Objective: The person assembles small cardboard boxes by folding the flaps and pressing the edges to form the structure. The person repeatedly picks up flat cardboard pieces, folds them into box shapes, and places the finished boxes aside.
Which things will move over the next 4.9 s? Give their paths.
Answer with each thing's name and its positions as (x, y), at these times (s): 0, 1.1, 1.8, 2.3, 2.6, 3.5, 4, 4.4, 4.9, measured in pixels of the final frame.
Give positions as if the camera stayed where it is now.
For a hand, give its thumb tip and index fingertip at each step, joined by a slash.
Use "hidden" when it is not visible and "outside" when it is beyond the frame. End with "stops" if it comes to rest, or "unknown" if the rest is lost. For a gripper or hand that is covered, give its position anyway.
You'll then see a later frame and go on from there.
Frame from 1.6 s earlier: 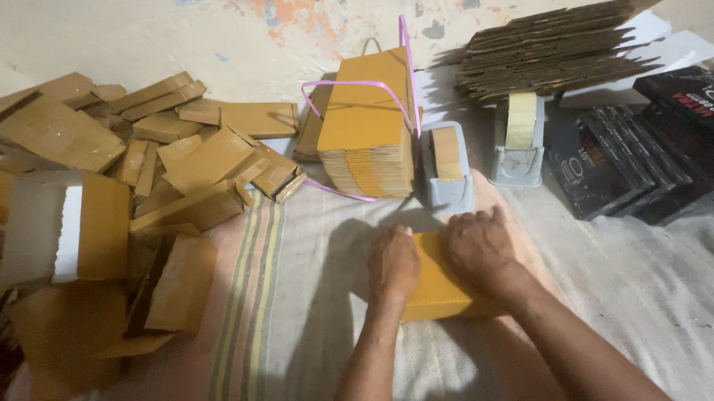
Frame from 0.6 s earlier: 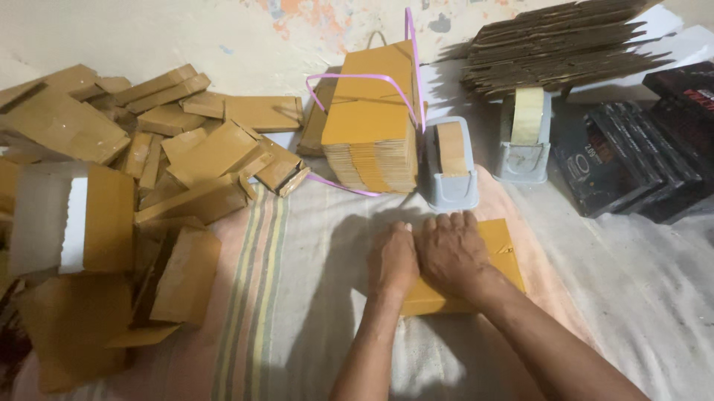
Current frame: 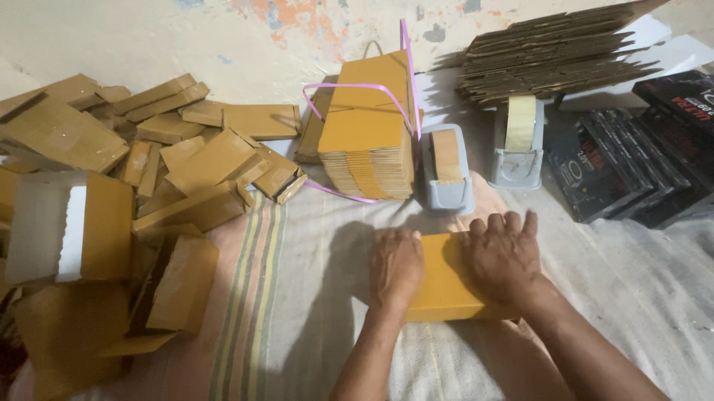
left hand: (416, 233)/(410, 239) (452, 309)/(434, 252) (443, 326)/(406, 250) (463, 313)/(452, 243) (450, 327)/(416, 249) (436, 311)/(410, 256) (438, 245)/(423, 217) (437, 239)/(420, 212) (400, 253)/(382, 233)
right hand: (460, 249)/(479, 238) (447, 283)/(452, 231) (455, 323)/(458, 237) (464, 322)/(463, 239) (452, 333)/(460, 237) (441, 315)/(457, 238) (457, 281)/(457, 234) (458, 279)/(468, 233) (457, 257)/(460, 216)

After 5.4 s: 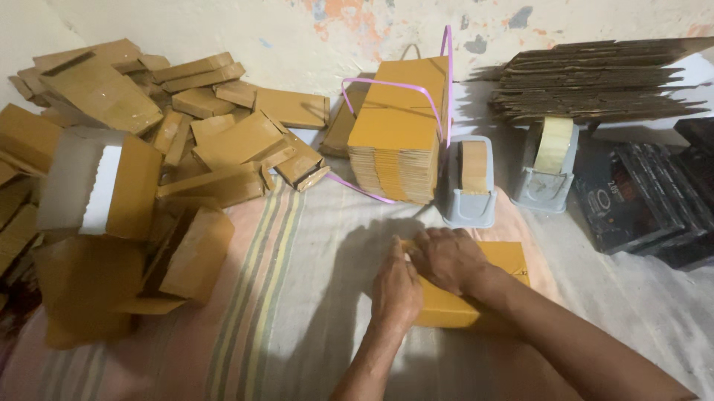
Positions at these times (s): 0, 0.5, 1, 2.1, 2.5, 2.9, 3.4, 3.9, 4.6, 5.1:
left hand: (409, 260)/(393, 234) (415, 263)/(396, 239) (413, 263)/(399, 238) (415, 267)/(394, 244) (416, 261)/(397, 238) (416, 260)/(395, 238) (416, 258)/(397, 239) (414, 257)/(396, 239) (412, 260)/(396, 240) (478, 270)/(465, 236)
right hand: (412, 256)/(420, 242) (481, 258)/(476, 238) (408, 244)/(421, 241) (419, 241)/(433, 251) (472, 245)/(478, 233) (417, 246)/(430, 237) (435, 280)/(437, 238) (478, 279)/(492, 233) (474, 282)/(495, 241) (487, 285)/(498, 243)

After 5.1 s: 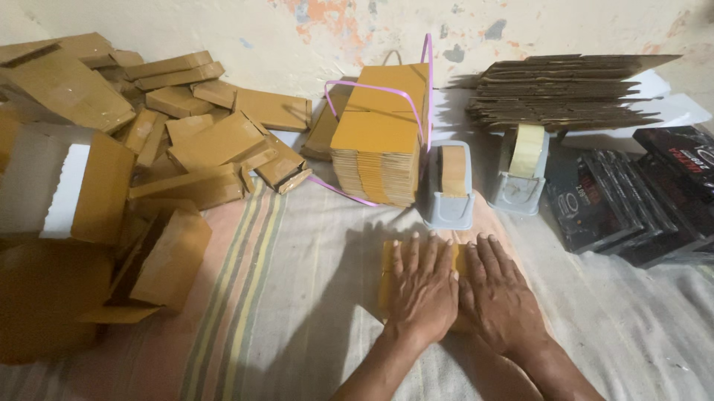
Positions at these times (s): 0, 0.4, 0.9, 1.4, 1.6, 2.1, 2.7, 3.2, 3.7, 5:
small yellow-brown cardboard box: (446, 286) (448, 285) (450, 288) (446, 286) (447, 287) (449, 288) (448, 287) (446, 289) (429, 298) (433, 302)
left hand: (456, 272)/(444, 238) (415, 240)/(403, 221) (448, 261)/(439, 232) (437, 255)/(421, 228) (457, 261)/(445, 229) (418, 249)/(400, 226) (428, 252)/(412, 232) (413, 260)/(378, 235) (409, 276)/(374, 250) (413, 273)/(400, 261)
right hand: (464, 286)/(475, 245) (460, 281)/(473, 244) (463, 285)/(475, 245) (462, 284)/(474, 246) (466, 286)/(474, 246) (461, 285)/(473, 246) (456, 281)/(466, 244) (459, 275)/(480, 239) (428, 278)/(452, 257) (435, 280)/(456, 251)

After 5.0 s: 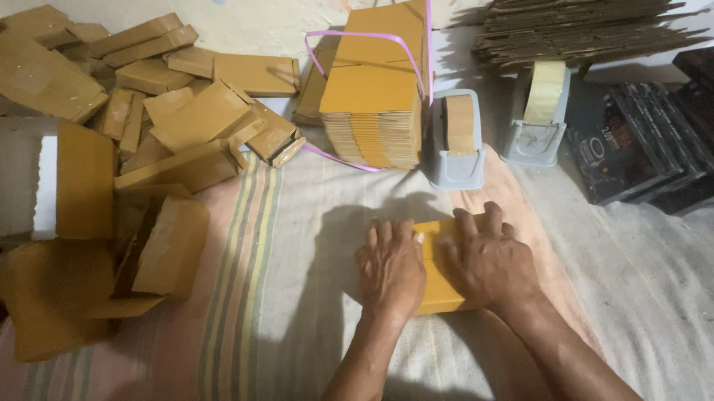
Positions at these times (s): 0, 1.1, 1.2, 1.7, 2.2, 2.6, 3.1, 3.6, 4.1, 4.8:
right hand: (445, 243)/(466, 210) (444, 243)/(468, 208) (449, 240)/(468, 208) (458, 240)/(466, 207) (463, 238)/(469, 213) (462, 241)/(469, 209) (454, 240)/(469, 209) (459, 241)/(471, 212) (444, 244)/(473, 214) (456, 236)/(471, 211)

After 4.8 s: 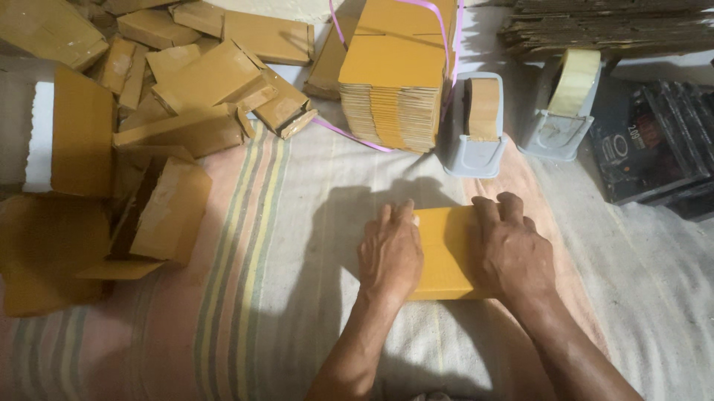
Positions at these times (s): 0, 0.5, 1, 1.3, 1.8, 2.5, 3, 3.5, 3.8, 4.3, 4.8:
left hand: (420, 224)/(406, 202) (432, 232)/(403, 205) (430, 229)/(402, 201) (432, 226)/(403, 201) (422, 215)/(405, 199) (426, 224)/(403, 203) (448, 238)/(429, 199) (436, 229)/(422, 195) (436, 230)/(420, 198) (435, 229)/(416, 198) (427, 224)/(415, 197)
right hand: (466, 223)/(482, 199) (464, 229)/(485, 204) (464, 226)/(485, 205) (469, 224)/(483, 203) (467, 221)/(484, 203) (471, 228)/(483, 201) (470, 231)/(480, 193) (460, 230)/(471, 189) (465, 232)/(472, 193) (457, 225)/(474, 203) (463, 224)/(475, 203)

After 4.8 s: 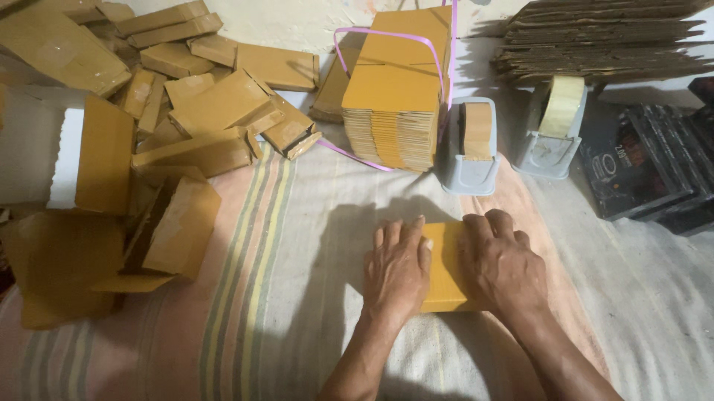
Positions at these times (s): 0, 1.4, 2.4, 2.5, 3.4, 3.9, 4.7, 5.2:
small yellow-brown cardboard box: (446, 266) (458, 259) (469, 252) (454, 257) (428, 255) (425, 263) (430, 263) (421, 266)
left hand: (427, 243)/(416, 216) (445, 310)/(430, 220) (402, 271)/(410, 257) (380, 275)/(390, 263) (372, 252)/(365, 245) (383, 273)/(363, 242) (405, 287)/(389, 241) (383, 261)/(357, 239)
right hand: (462, 242)/(473, 222) (530, 239)/(483, 231) (392, 247)/(418, 229) (365, 264)/(402, 242) (472, 263)/(486, 240) (452, 284)/(460, 255) (462, 226)/(481, 203) (449, 252)/(450, 236)

